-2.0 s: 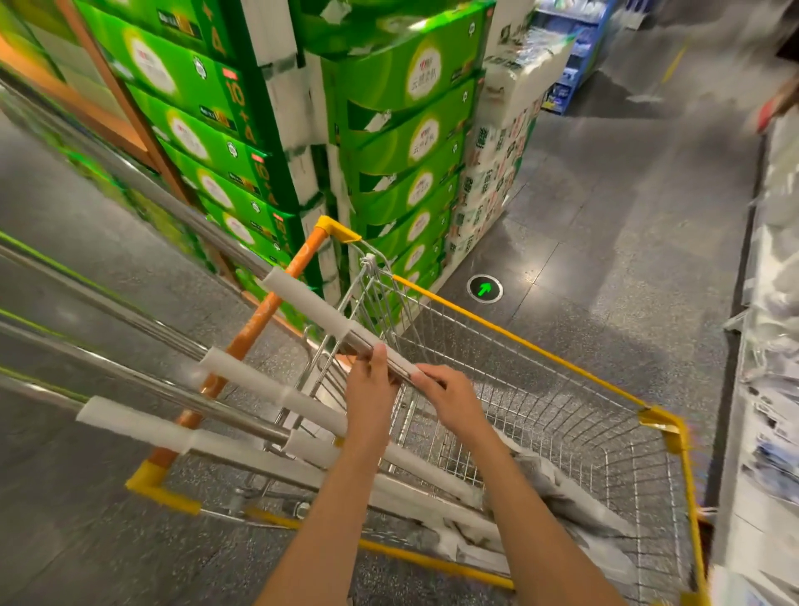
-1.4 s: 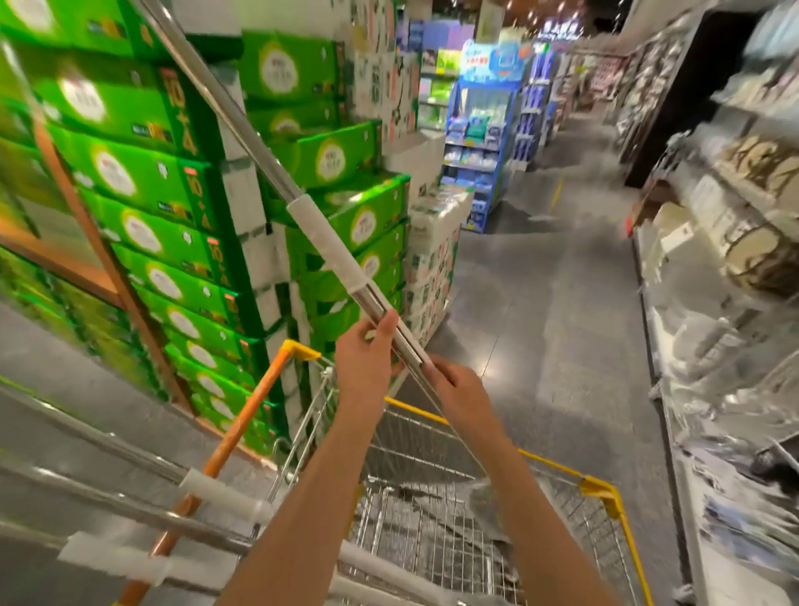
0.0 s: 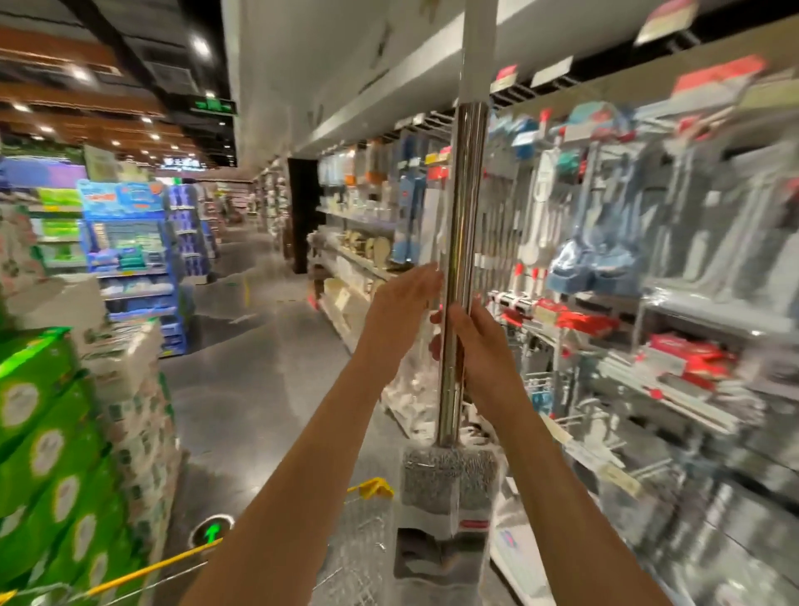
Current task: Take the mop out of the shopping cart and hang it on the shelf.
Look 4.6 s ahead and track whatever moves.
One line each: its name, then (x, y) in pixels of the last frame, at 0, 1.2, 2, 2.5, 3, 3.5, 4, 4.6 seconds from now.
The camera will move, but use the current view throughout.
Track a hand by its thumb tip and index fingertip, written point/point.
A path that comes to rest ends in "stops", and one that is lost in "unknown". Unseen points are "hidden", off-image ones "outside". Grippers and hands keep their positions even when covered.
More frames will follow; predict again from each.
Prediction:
grey flat mop with steel pole: (459, 281) outside outside outside outside outside outside outside
left hand: (432, 281)/(453, 280) outside outside outside outside outside outside outside
right hand: (450, 302)/(434, 304) outside (791, 428)/(791, 424) outside outside outside outside outside

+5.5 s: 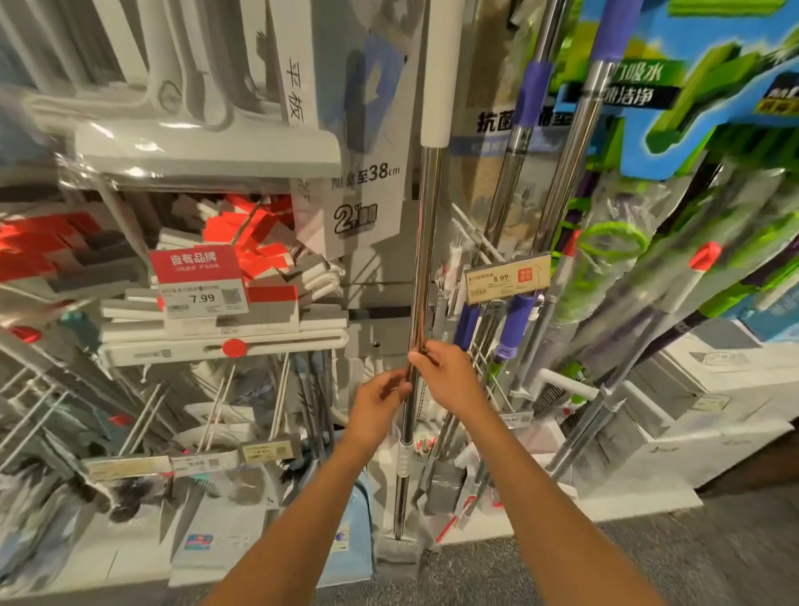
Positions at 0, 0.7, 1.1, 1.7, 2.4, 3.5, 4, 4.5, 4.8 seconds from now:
grey flat mop with steel pole: (419, 312) (415, 330) (412, 360) (415, 384) (404, 356) (410, 311) (410, 310) (408, 302) (406, 300)
left hand: (405, 387)/(410, 375) (410, 413)/(410, 410) (411, 418)/(415, 419) (409, 432)/(418, 429) (402, 383)/(405, 380) (407, 332)/(414, 328) (406, 331)/(413, 328) (403, 314)/(407, 316) (399, 327)/(406, 324)
right hand: (412, 353)/(413, 363) (411, 362)/(407, 371) (427, 410)/(422, 406) (417, 432)/(415, 425) (412, 381)/(409, 376) (414, 333)/(416, 327) (411, 333)/(411, 327) (410, 315)/(414, 308) (408, 325)/(410, 316)

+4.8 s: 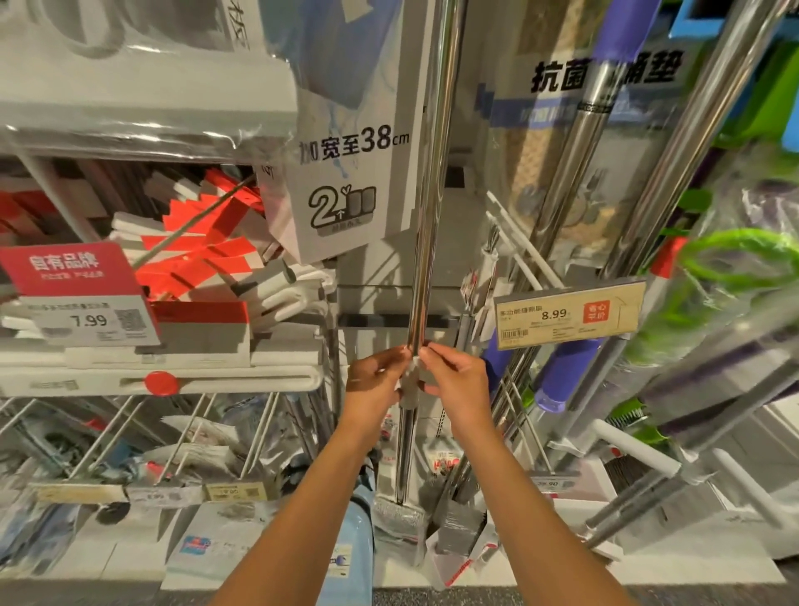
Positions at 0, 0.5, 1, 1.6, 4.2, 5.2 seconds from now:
grey flat mop with steel pole: (418, 319) (417, 337) (421, 355) (411, 342) (415, 302) (415, 302)
left hand: (406, 353)/(415, 351) (406, 359)/(413, 350) (424, 355)/(424, 337) (418, 327)/(419, 316) (393, 301)/(405, 305) unknown
right hand: (419, 351)/(422, 340) (421, 376)/(423, 362) (408, 408)/(407, 393) (402, 376)/(405, 363) (430, 311)/(426, 315) unknown

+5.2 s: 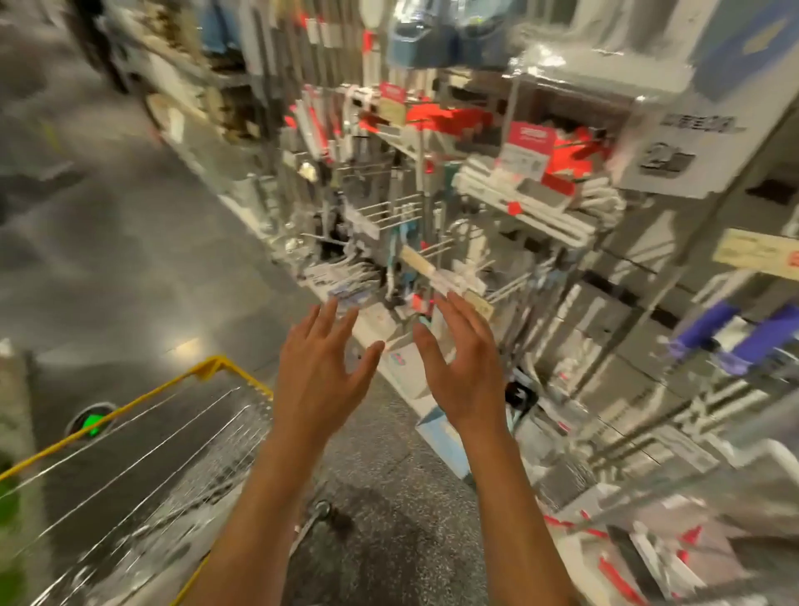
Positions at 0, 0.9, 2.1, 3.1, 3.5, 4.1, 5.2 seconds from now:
grey flat mop with steel pole: hidden outside outside outside outside hidden (360, 164)
left hand: (381, 339)/(353, 305) outside outside outside outside outside (392, 197)/(410, 201)
right hand: (415, 322)/(432, 292) outside outside outside outside outside (451, 231)/(439, 226)

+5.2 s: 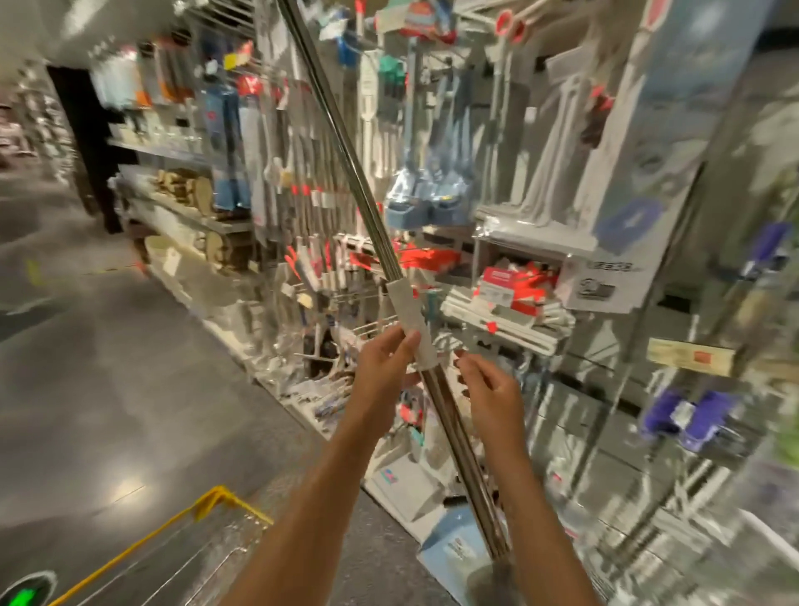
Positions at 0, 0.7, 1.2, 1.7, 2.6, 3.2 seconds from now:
grey flat mop with steel pole: (412, 325) (583, 370) (580, 375) (568, 389) (591, 410) (598, 417)
left hand: (415, 335)/(427, 336) (575, 378)/(582, 373) (578, 383)/(585, 375) (565, 391)/(574, 399) (586, 412)/(594, 418) (592, 420)/(599, 422)
right hand: (459, 356)/(451, 354) (592, 353)/(587, 351) (584, 364)/(580, 354) (572, 386)/(568, 377) (595, 413)/(587, 411) (602, 417)/(595, 413)

